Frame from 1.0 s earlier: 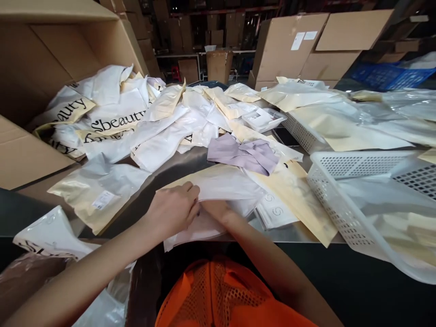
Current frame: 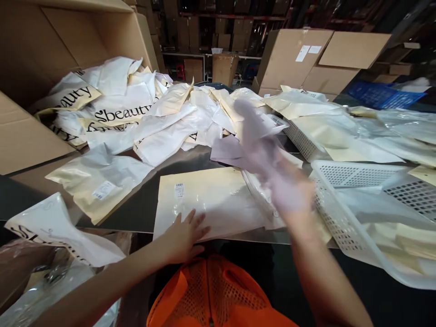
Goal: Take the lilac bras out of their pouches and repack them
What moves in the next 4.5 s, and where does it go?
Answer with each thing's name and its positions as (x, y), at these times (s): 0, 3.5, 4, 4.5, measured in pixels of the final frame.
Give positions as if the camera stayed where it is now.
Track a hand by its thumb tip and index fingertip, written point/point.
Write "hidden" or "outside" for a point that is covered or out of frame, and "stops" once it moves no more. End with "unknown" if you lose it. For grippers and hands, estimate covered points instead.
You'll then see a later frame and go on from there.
cream and white zip pouch: (208, 204) (199, 218) stops
lilac bra with tags: (266, 154) (206, 202) stops
clear plastic cup insert: hidden (312, 201) (292, 191) (224, 204)
left hand: (200, 245)/(211, 226) (121, 197)/(124, 209) unknown
right hand: (269, 177)/(269, 157) (308, 201)/(324, 204) (278, 194)/(285, 190) (251, 198)/(249, 185)

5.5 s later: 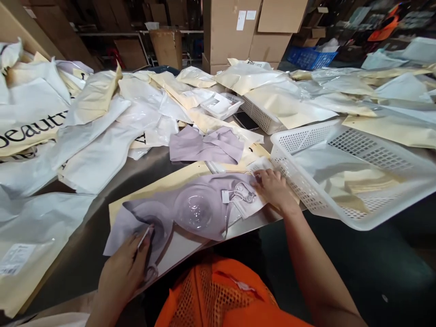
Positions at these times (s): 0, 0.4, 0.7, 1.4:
lilac bra with tags: (174, 213) (173, 215) (170, 215) (162, 216)
left hand: (147, 240)/(153, 229) (103, 240)/(107, 267) (105, 229)/(118, 236) (161, 257)/(162, 243)
right hand: (253, 182)/(255, 177) (252, 178)/(257, 175) (262, 151)/(277, 135) (199, 236)/(198, 236)

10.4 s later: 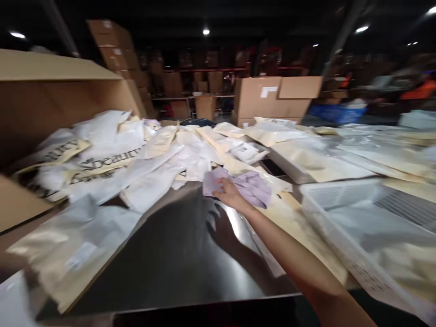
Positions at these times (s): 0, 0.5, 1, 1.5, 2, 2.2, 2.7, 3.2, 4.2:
cream and white zip pouch: (151, 184) (145, 180) (115, 193) (205, 216) (208, 251) (207, 248) (196, 264) (185, 273) (214, 263)
white pouch with beauty logo: hidden hidden (157, 241) (135, 224) stops
right hand: (212, 192)/(213, 182) (161, 182)/(159, 181) (139, 154)/(157, 153) (231, 211)/(230, 206) (221, 273)/(223, 289) (205, 299)/(203, 320) (258, 263)/(247, 281) (247, 295)/outside (258, 264)/(255, 279)

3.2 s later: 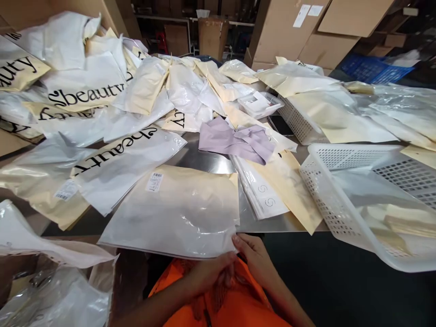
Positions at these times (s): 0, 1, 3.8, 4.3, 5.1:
cream and white zip pouch: (177, 211) (206, 206) (190, 207) stops
lilac bra with tags: hidden hidden (217, 193) (206, 194) (193, 197)
right hand: (234, 233)/(241, 256) (248, 211)/(242, 221) (221, 203)/(213, 197) (223, 196)/(211, 187) (283, 157)/(293, 162)

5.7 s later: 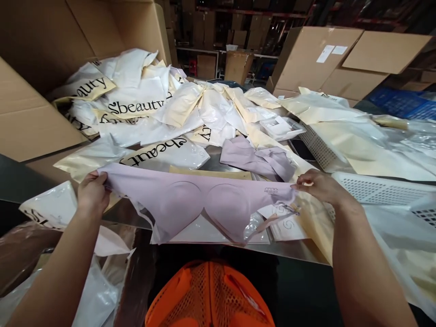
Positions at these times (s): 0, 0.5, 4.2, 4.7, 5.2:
cream and white zip pouch: (208, 213) (208, 213) (228, 201) (223, 199) (225, 205)
lilac bra with tags: (203, 202) (204, 199) hidden (242, 212) (233, 207)
left hand: (111, 168)/(102, 174) (115, 157)/(101, 168) (246, 235)/(248, 213) (233, 199)/(230, 184) (227, 178)/(224, 168)
right hand: (290, 186)/(299, 186) (274, 176)/(274, 162) unknown

